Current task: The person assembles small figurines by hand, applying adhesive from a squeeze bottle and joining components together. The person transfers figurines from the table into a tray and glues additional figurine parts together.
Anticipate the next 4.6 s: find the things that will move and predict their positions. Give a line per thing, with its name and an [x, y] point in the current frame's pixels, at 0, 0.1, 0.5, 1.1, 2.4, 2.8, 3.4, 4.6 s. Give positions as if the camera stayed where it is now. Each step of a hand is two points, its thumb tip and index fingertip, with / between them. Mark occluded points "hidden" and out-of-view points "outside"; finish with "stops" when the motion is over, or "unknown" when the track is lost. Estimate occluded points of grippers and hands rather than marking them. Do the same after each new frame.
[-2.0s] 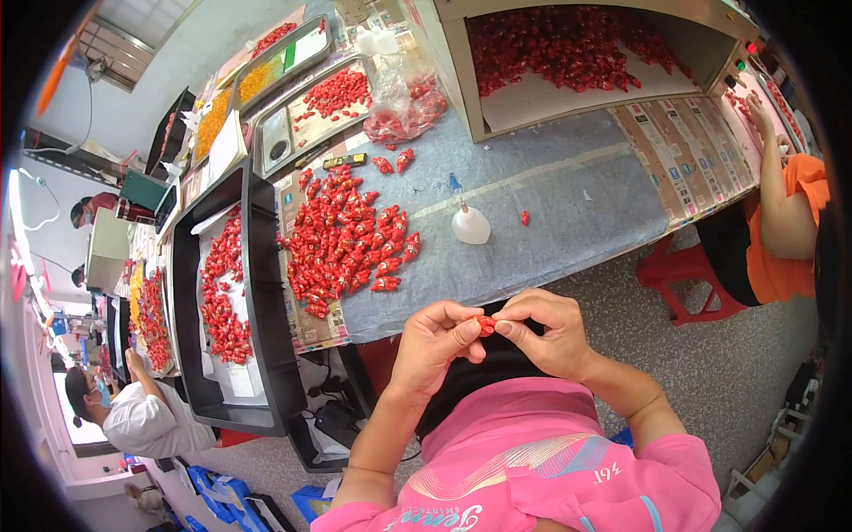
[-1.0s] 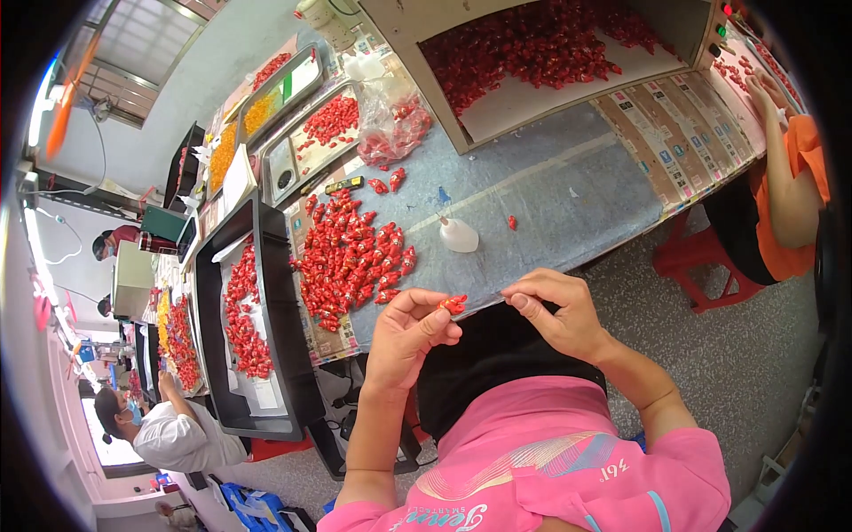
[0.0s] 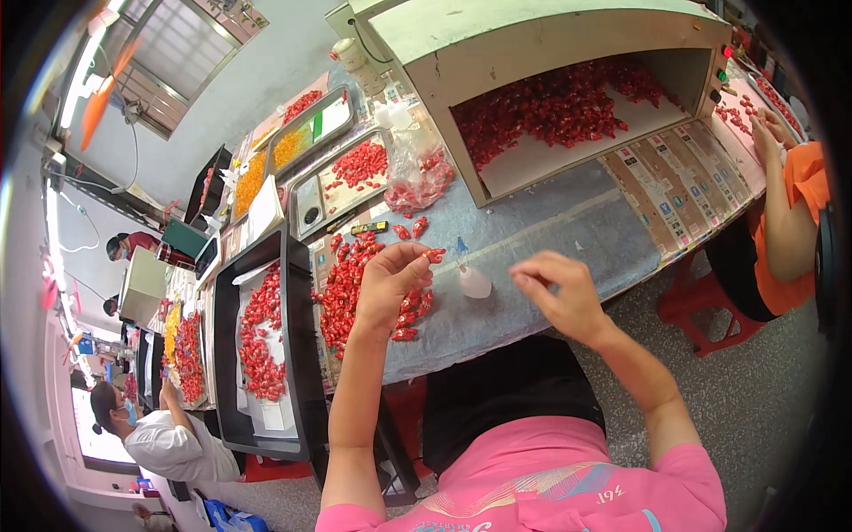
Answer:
small red figurine: [434, 255] [439, 248] [452, 240] [456, 255] stops
left hand: [426, 260]/[427, 252] [430, 252]/[432, 245] [444, 241]/[447, 239] [452, 257]/[453, 252] [454, 263]/[454, 257] [455, 263]/[454, 256] [453, 265]/[449, 252] [453, 262]/[448, 253]
right hand: [522, 280]/[519, 274] [501, 253]/[498, 245] [465, 238]/[466, 232] [467, 254]/[468, 248] unknown

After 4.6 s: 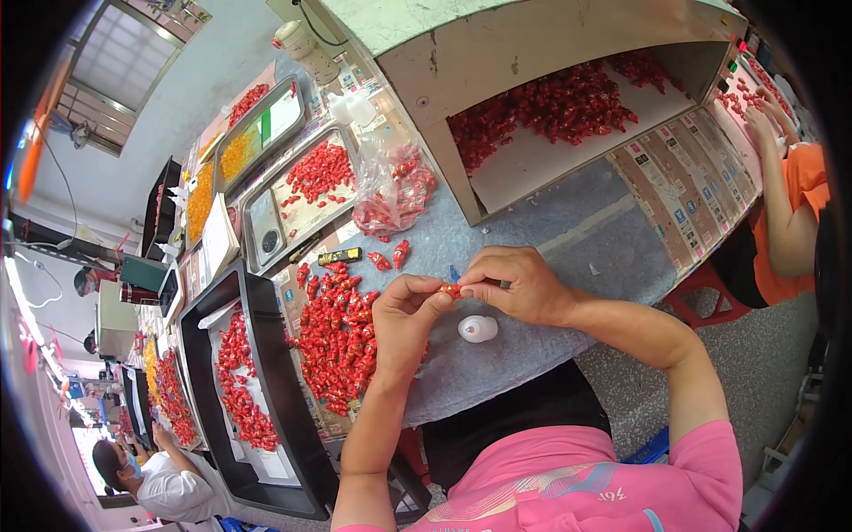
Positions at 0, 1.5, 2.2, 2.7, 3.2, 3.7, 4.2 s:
small red figurine: [451, 290] [453, 293] [450, 293] [452, 293] [454, 297] [452, 283] [423, 282]

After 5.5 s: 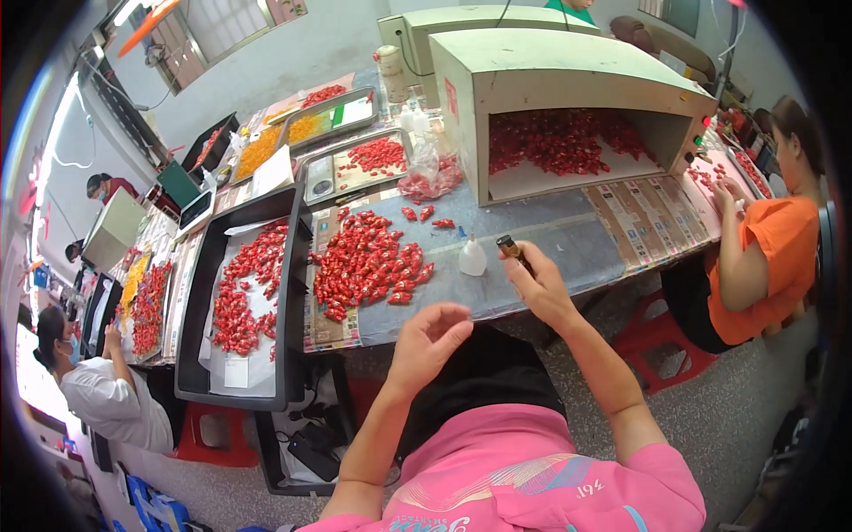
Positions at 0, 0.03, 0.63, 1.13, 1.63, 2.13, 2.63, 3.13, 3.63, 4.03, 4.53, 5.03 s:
black and yellow lighter: [513, 253] [512, 251] [491, 227] [493, 226] [493, 225] [492, 224] [489, 226] [480, 204] [456, 210] [432, 198] [407, 199] [383, 200]
left hand: [470, 327]/[470, 314] [472, 334]/[472, 322] [489, 383]/[490, 377] [477, 390]/[479, 384] [470, 389]/[472, 383] [473, 389]/[474, 386] [467, 381]/[469, 379] [466, 383]/[469, 381] [427, 252]/[424, 242] [425, 193]/[430, 191] [383, 197]/[371, 188] [440, 237]/[433, 225]
right hand: [503, 267]/[499, 265] [507, 253]/[503, 256] [490, 221]/[503, 246] [490, 218]/[506, 245] [495, 218]/[505, 243] [493, 217]/[503, 239] [492, 218]/[505, 240] [488, 206]/[485, 213] [467, 210]/[455, 207] [455, 196]/[451, 200] [521, 246]/[514, 246] [524, 265]/[517, 264]

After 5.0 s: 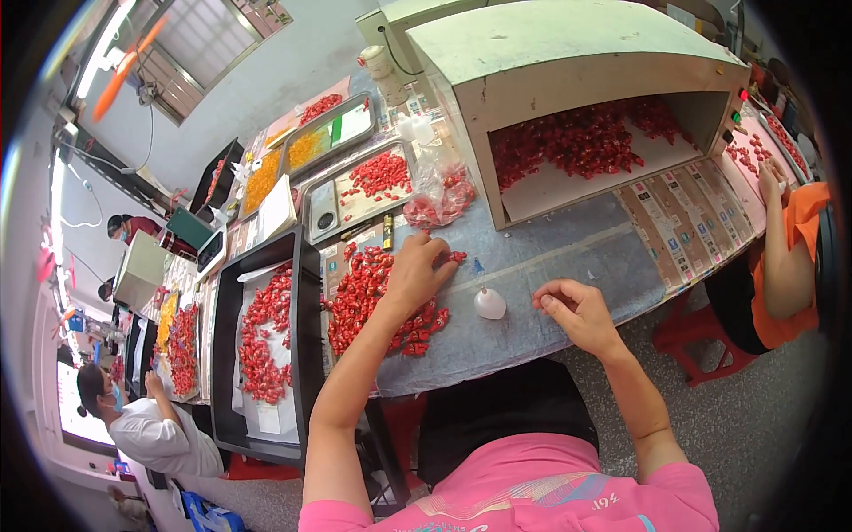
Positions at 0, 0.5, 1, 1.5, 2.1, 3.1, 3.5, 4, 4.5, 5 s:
small red figurine: [457, 257] [442, 283] hidden hidden hidden hidden hidden hidden hidden hidden
heap of red figurines: [264, 335] [264, 335] [264, 335] [264, 335] [264, 335] [264, 335] [277, 329] [281, 317] [271, 313] [265, 297]
left hand: [453, 268]/[445, 255] [409, 283]/[416, 266] [439, 295]/[443, 276] [405, 294]/[406, 280] [404, 375]/[340, 332] [295, 410]/[257, 382] [287, 394]/[251, 360] [284, 321]/[253, 304] [318, 369]/[285, 335] [274, 308]/[248, 290]
right hand: [547, 300]/[540, 298] [548, 307]/[543, 304] [520, 317]/[520, 304] [581, 256]/[581, 244] [519, 368]/[516, 353] [386, 380]/[365, 356] [362, 424]/[340, 408] [389, 424]/[372, 409] [407, 420]/[392, 405] [426, 408]/[414, 393]

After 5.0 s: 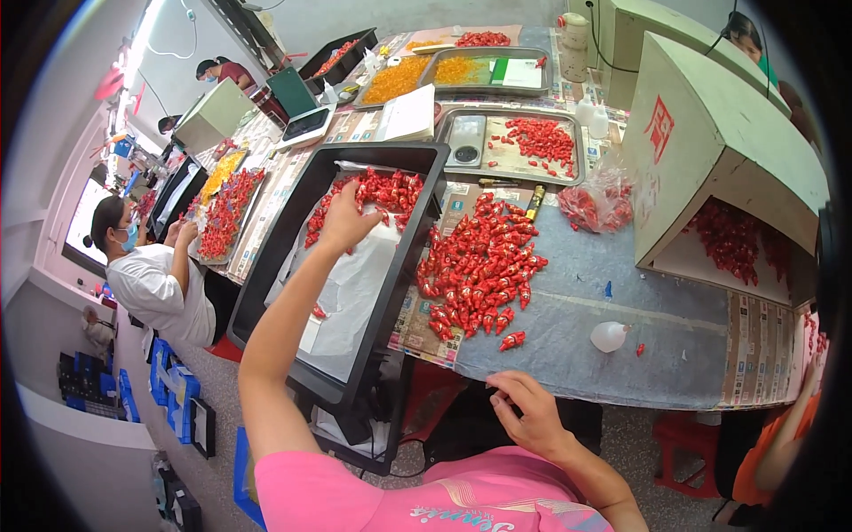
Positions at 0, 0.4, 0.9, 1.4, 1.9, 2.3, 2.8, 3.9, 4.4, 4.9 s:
small white paper slip: [308, 329] [308, 329] [309, 327] [324, 286] [323, 286] [325, 260] [375, 243] [381, 227] [379, 226] [380, 234]
left hand: [369, 213]/[348, 181] [381, 336]/[389, 315] [332, 309]/[322, 290] [340, 245]/[330, 231] [318, 287]/[314, 261] [316, 255]/[316, 247] [371, 238]/[377, 210] [361, 241]/[369, 219] [365, 239]/[379, 220] [504, 373]/[495, 316]
right hand: [496, 401]/[494, 382] [504, 392]/[501, 374] [507, 391]/[504, 374] [505, 392]/[503, 375] [507, 393]/[503, 377] [506, 393]/[503, 377] [507, 392]/[502, 377] [504, 389]/[501, 375] [502, 391]/[498, 377] [494, 342]/[513, 283]

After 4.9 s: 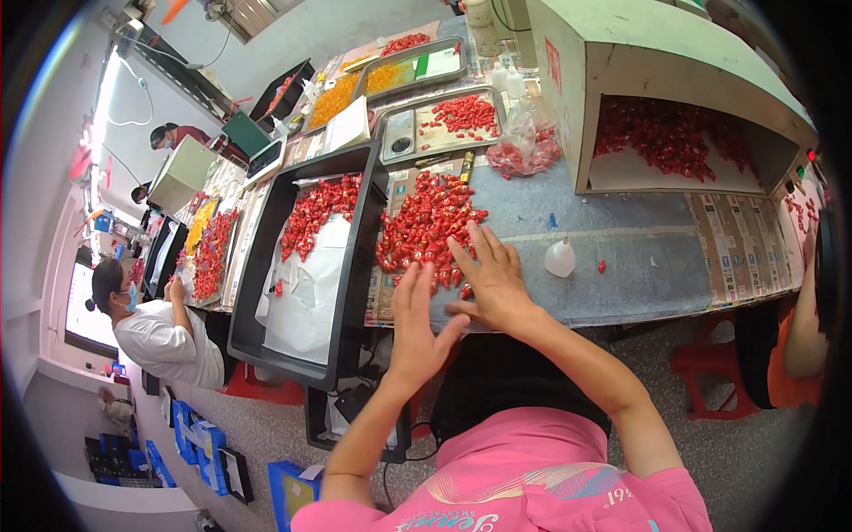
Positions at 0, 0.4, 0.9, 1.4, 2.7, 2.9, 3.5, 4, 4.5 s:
handful of red figurines: [433, 255] [434, 242] [436, 234] [432, 230] [270, 292] [285, 319] [298, 329] stops
left hand: [469, 322]/[441, 270] [445, 241]/[403, 218] [429, 207]/[424, 203] [433, 217]/[431, 213] [279, 261]/[283, 261] [306, 285]/[315, 283] [294, 301]/[299, 298] [403, 275]/[393, 255] [375, 263]/[364, 245]
right hand: [457, 300]/[455, 240] [450, 272]/[438, 208] [443, 252]/[434, 206] [448, 232]/[444, 213] [295, 286]/[295, 272] [314, 318]/[316, 309] [326, 295]/[318, 271] [451, 268]/[458, 193] [434, 247]/[443, 181]

